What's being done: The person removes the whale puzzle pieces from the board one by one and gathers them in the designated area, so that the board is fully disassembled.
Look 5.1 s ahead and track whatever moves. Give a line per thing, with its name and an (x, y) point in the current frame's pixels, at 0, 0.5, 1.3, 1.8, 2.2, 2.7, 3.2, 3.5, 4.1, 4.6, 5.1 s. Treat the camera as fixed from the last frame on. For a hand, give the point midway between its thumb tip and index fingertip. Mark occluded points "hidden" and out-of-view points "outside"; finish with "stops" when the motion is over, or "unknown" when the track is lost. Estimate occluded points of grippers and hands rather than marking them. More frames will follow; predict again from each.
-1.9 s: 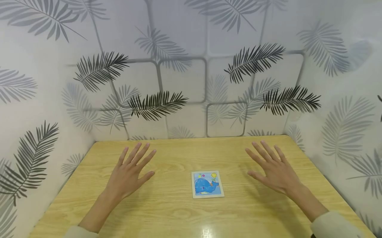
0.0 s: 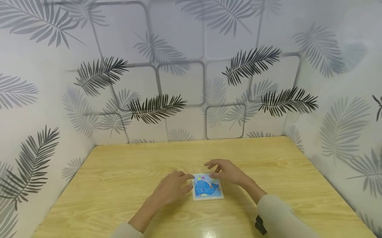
light blue corner puzzle piece with green spot: (199, 178) (199, 178) (198, 178) (198, 177) (197, 177) (198, 177) (199, 176) (199, 176) (198, 178) (200, 177) (214, 174)
left hand: (194, 177) (197, 186) stops
right hand: (207, 166) (200, 172) (197, 173) (198, 173) (198, 171) (198, 173) (198, 173) (198, 173) (198, 173) (202, 173) (214, 168)

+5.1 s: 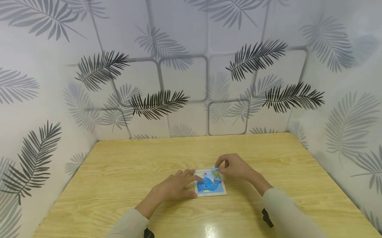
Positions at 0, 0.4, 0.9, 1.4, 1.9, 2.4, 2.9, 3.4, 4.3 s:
light blue corner puzzle piece with green spot: (215, 171) (226, 172) (231, 174) stops
right hand: (217, 165) (227, 167) (230, 169) (230, 170) (225, 164) (207, 171) (206, 171) (206, 171) (209, 169)

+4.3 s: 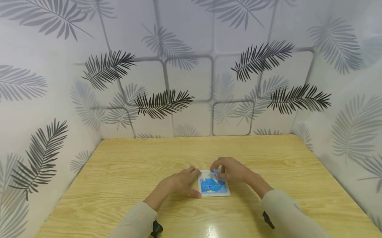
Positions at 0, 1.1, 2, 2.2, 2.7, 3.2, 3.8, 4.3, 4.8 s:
light blue puzzle piece with pink spot: (215, 173) (242, 172) (249, 174) (249, 174) hidden hidden hidden (250, 173) (250, 173)
corner puzzle piece with yellow sun: (220, 174) (220, 174) (220, 174) (220, 174) (220, 174) (220, 173) (227, 170) (244, 169) (258, 171)
right hand: (213, 169) (240, 168) (247, 171) (245, 169) (219, 169) (217, 173) (225, 165) (242, 164) (254, 167)

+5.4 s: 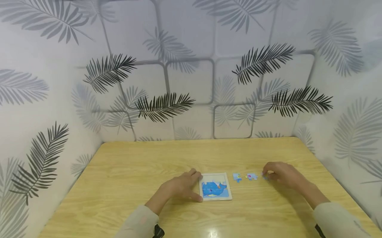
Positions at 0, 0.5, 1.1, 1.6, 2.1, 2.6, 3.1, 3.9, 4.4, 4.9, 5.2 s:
blue whale head puzzle piece: (207, 186) (207, 186) (207, 186) (207, 186) (207, 186) (208, 185) (207, 185) (208, 184) (230, 181) (241, 188) (241, 189)
right hand: (260, 172) (260, 172) (244, 164) (226, 165) (209, 178) (206, 181) (205, 181) (205, 181) (227, 179) (238, 185) (238, 186)

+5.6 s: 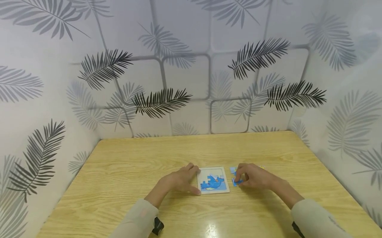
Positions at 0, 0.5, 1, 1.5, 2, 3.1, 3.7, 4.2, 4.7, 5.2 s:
blue whale body puzzle piece: (213, 180) (213, 180) (213, 180) (212, 179) (211, 178) (233, 173) (248, 177) (254, 181) stops
right hand: (234, 180) (235, 180) (219, 173) (210, 175) (210, 176) (231, 169) (246, 174) (251, 178) (251, 178) (246, 171)

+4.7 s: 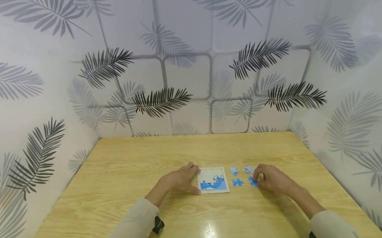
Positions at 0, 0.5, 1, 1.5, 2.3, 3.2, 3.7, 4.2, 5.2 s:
blue whale tail puzzle piece: (220, 179) (220, 179) (220, 179) (219, 179) (220, 178) (245, 172) (262, 177) (268, 181) (267, 181)
right hand: (251, 178) (246, 171) (224, 171) (217, 174) (217, 174) (241, 169) (256, 174) (262, 178) (259, 172)

